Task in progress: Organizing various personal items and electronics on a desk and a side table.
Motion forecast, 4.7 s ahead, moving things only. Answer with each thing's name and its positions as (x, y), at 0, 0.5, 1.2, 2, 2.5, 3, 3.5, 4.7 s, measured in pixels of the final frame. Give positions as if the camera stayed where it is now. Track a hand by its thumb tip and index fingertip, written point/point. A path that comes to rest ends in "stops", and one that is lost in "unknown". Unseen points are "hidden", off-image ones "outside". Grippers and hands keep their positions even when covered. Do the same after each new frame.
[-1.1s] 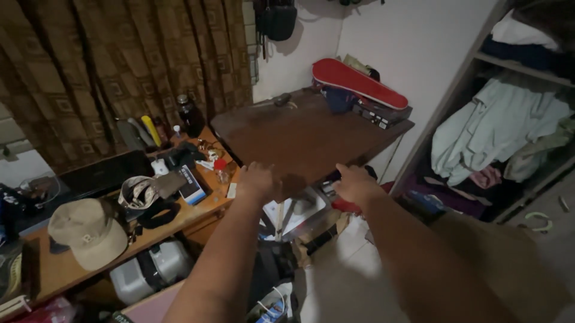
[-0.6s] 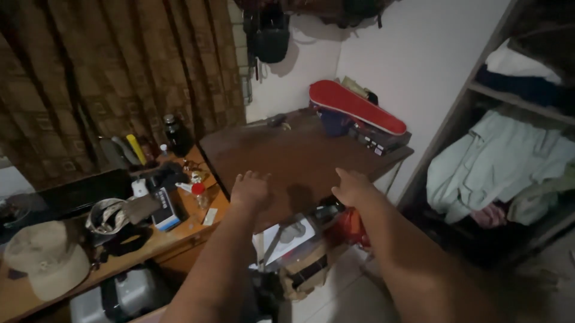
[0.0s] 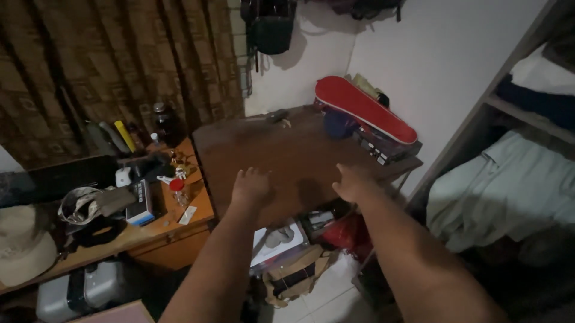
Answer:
dark hard-shell sunglasses case: (279, 116) (279, 116) (279, 116) (279, 116) (279, 116) (283, 112) (284, 112) (266, 133)
left hand: (275, 188)/(268, 174) (274, 147)/(266, 136) (268, 125)/(261, 120) (271, 154)/(261, 152) (275, 154)/(262, 149) (276, 148)/(265, 148) (279, 147)/(267, 142) (255, 112)/(261, 119)
right hand: (335, 184)/(341, 164) (325, 148)/(330, 131) (311, 119)/(314, 108) (303, 138)/(302, 133) (288, 122)/(287, 120) (277, 106)/(274, 100) (277, 108)/(272, 102) (279, 121)/(266, 115)

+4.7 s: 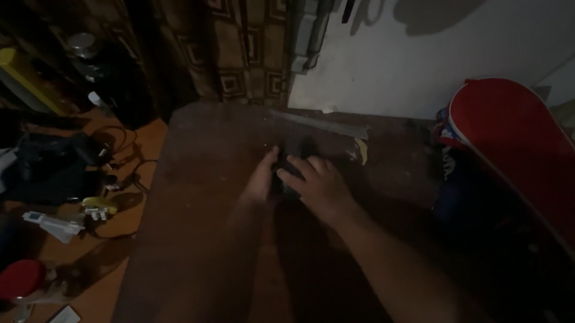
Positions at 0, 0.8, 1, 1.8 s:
left hand: (267, 148)/(281, 154) (280, 164)/(291, 166) (279, 166)/(291, 168) (270, 171)/(283, 175)
right hand: (305, 191)/(282, 172) (286, 184)/(300, 177) (291, 182)/(303, 178) (309, 168)/(301, 175)

